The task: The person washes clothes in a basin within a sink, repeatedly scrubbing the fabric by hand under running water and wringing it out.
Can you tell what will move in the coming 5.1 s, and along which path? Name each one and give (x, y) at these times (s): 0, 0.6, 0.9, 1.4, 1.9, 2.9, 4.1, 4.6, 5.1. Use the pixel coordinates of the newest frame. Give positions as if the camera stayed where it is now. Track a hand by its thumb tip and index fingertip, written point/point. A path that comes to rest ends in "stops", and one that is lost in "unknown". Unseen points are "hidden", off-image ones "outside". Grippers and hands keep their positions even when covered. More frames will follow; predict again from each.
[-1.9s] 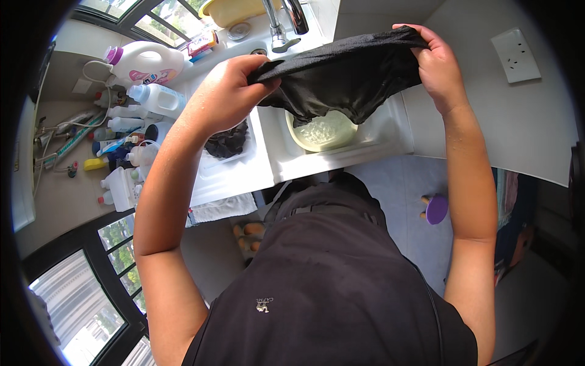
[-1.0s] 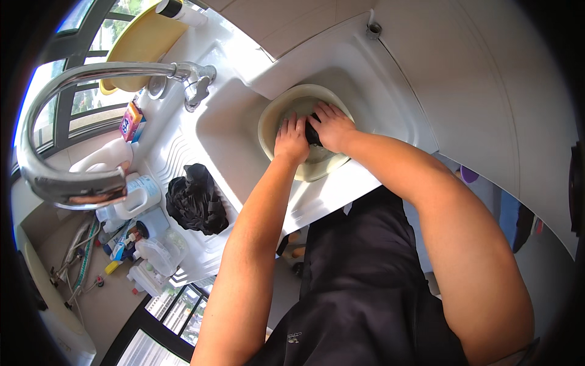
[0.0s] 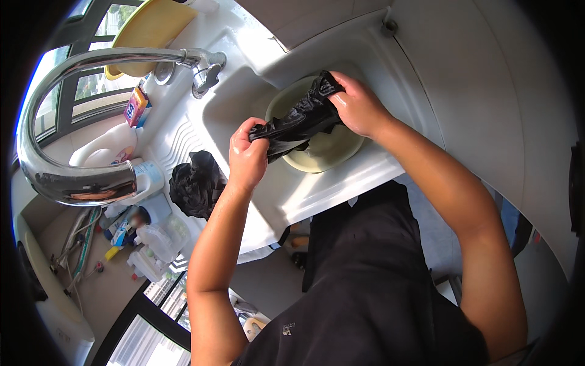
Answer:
black underwear: (300, 122) (306, 138) (317, 135) (325, 144) (310, 125) (236, 237) (308, 110) (310, 125) (309, 127)
left hand: (261, 138)/(266, 130) (282, 170)/(281, 158) (301, 136)/(294, 128) (313, 120)/(304, 101) (293, 119)/(283, 110) (64, 261)/(58, 222) (311, 121)/(300, 104) (308, 116)/(302, 109) (285, 130)/(268, 117)
right hand: (325, 93)/(314, 85) (334, 123)/(324, 116) (331, 117)/(328, 109) (313, 113)/(307, 102) (317, 99)/(313, 93) unknown

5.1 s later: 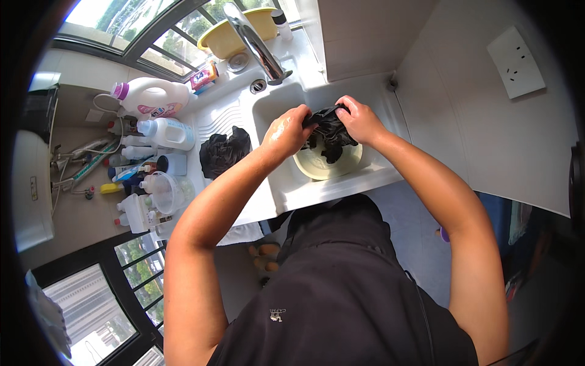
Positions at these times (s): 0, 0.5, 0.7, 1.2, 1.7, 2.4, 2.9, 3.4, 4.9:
black underwear: (330, 130) (325, 114) (327, 116) (331, 98) (358, 82) (350, 67) (329, 70) (314, 75) (298, 118)
left hand: (316, 126)/(308, 115) (326, 64)/(315, 49) (357, 62)/(340, 54) (340, 117)/(310, 80) (380, 92)/(372, 81) (345, 110)/(339, 108) (326, 113)/(321, 109) (334, 135)/(320, 112) (260, 119)/(263, 108)
right hand: (338, 109)/(337, 107) (336, 54)/(333, 54) (316, 83)/(320, 49) (340, 69)/(332, 62) (374, 49)/(362, 48) unknown

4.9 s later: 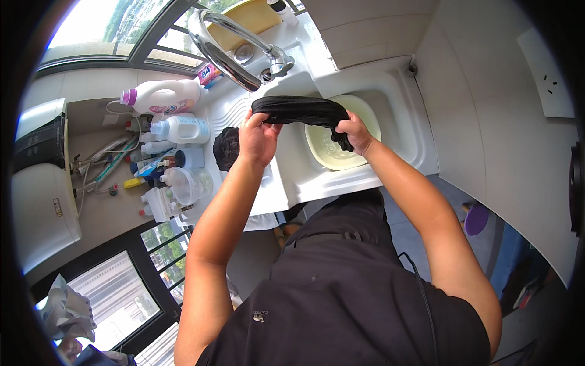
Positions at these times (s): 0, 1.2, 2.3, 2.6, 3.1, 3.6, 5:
black underwear: (306, 110) (329, 107) (320, 129) (326, 131) (336, 121) (329, 118) (329, 122)
left hand: (265, 113)/(268, 101) (320, 118)/(312, 101) (335, 143)/(329, 146) (318, 148)/(320, 137) (325, 120)/(330, 115) (333, 126)/(329, 126) (321, 120)/(323, 118)
right hand: (338, 127)/(324, 117) (337, 111)/(324, 98) (327, 118)/(316, 114) (334, 129)/(323, 116) (336, 132)/(337, 123) (350, 120)/(357, 96) (326, 134)/(329, 127)

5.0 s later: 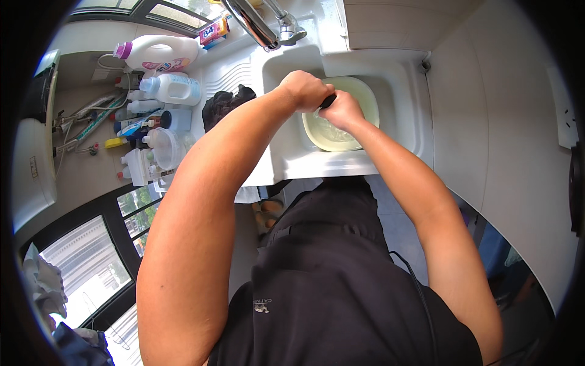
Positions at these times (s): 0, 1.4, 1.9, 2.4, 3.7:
black underwear: (327, 101) (314, 117) (328, 107) (312, 87) (338, 67)
left hand: (320, 97)/(321, 95) (312, 131)/(303, 131) (316, 96)/(319, 89) (318, 103)/(318, 112) (334, 80)/(333, 75)
right hand: (322, 112)/(326, 106) (322, 114)/(317, 107) (318, 116)/(321, 103) (342, 106)/(320, 100) (350, 65)/(345, 59)

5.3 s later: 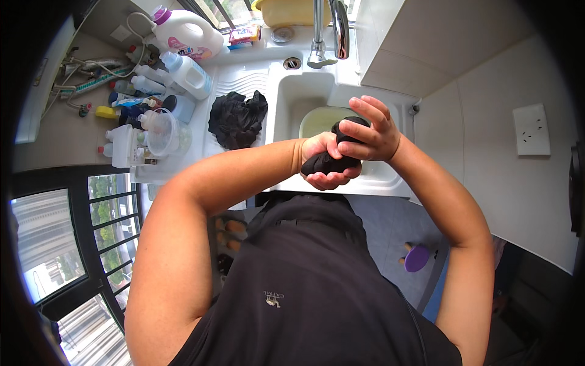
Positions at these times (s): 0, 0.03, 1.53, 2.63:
black underwear: (340, 149) (340, 151) (303, 134) (337, 119)
left hand: (336, 153)/(346, 174) (337, 154)/(349, 174) (307, 123)/(304, 121) (339, 118)/(347, 107)
right hand: (341, 142)/(335, 146) (340, 142)/(333, 144) (289, 136)/(292, 139) (340, 123)/(338, 118)

